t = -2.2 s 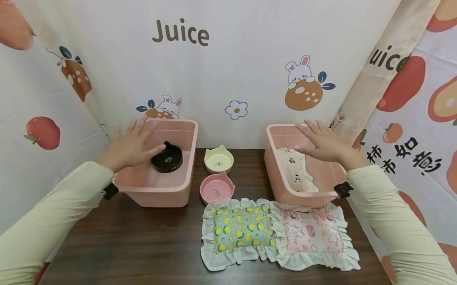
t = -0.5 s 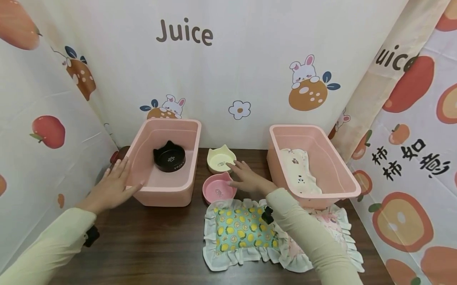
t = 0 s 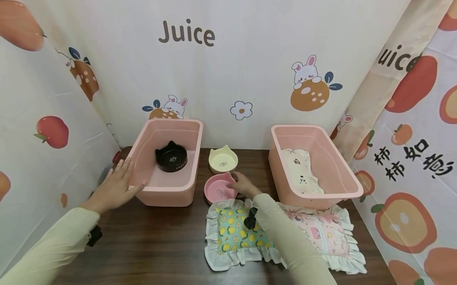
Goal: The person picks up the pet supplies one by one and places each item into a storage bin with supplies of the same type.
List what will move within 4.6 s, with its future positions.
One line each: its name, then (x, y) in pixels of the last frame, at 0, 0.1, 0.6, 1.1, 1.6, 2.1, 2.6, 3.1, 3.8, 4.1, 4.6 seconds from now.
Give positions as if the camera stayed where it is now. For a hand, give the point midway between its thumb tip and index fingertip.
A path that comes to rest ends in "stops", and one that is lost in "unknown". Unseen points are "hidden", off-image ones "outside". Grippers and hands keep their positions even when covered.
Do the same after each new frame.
pink cat-ear bowl: (220, 189) (220, 189) (221, 189) (220, 190) (221, 188) (225, 181) (221, 168) (200, 155) (165, 152) (158, 154) (155, 167)
right hand: (229, 179) (229, 181) (232, 185) (232, 186) (232, 182) (236, 173) (232, 160) (214, 146) (180, 146) (174, 151) (170, 163)

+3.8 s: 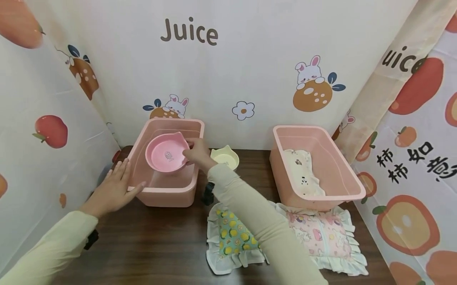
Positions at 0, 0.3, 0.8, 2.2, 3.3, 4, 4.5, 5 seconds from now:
pink cat-ear bowl: (168, 154) (160, 156) (157, 169) hidden (164, 181) stops
right hand: (182, 146) (175, 151) (171, 163) unknown

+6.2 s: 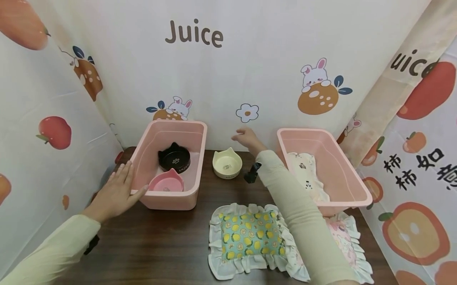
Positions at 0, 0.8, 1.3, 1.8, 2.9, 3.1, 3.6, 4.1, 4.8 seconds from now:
cream cat-ear bowl: (227, 165) (226, 164) (227, 164) (227, 167) (224, 169) (223, 169) (225, 158) (223, 142) (196, 136)
right hand: (233, 134) (239, 162) (239, 166) (239, 169) (235, 170) (236, 170) (237, 159) (236, 145) (210, 139)

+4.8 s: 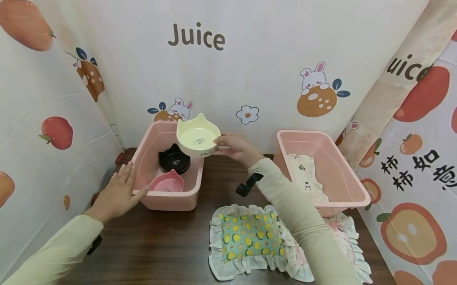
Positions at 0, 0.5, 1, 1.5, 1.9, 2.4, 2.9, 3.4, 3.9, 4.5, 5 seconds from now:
cream cat-ear bowl: (198, 137) (171, 147) (163, 158) (161, 170) (160, 172) (162, 177) (162, 179) (164, 179) stops
right hand: (211, 139) (186, 148) (174, 161) (172, 171) (173, 174) (177, 176) stops

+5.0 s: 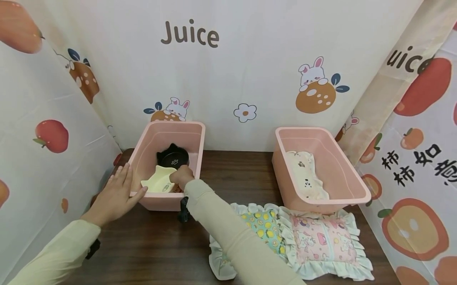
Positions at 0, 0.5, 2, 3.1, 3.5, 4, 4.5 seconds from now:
cream cat-ear bowl: (161, 182) (161, 183) (173, 184) stops
left hand: (136, 178) (136, 178) (136, 178) (201, 150) (251, 148) (292, 163) (298, 164)
right hand: (173, 180) (171, 180) (176, 156) (304, 153) (324, 180) (324, 214) (306, 232)

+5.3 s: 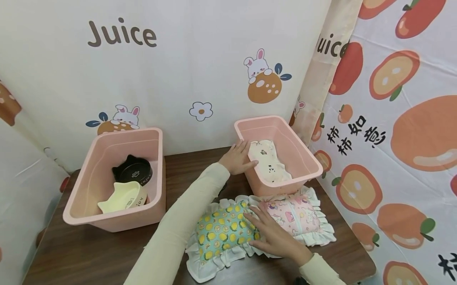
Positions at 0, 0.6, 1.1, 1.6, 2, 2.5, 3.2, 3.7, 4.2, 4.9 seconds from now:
lemon-print ruffled pillow: (226, 230) (226, 230) (224, 228) (223, 229) (221, 230) (220, 234) (246, 228) (276, 213) (300, 172) (298, 125)
right hand: (247, 231) (232, 233) (225, 233) (225, 231) (226, 226) (228, 230) (256, 226) (287, 212) (317, 176) (307, 129)

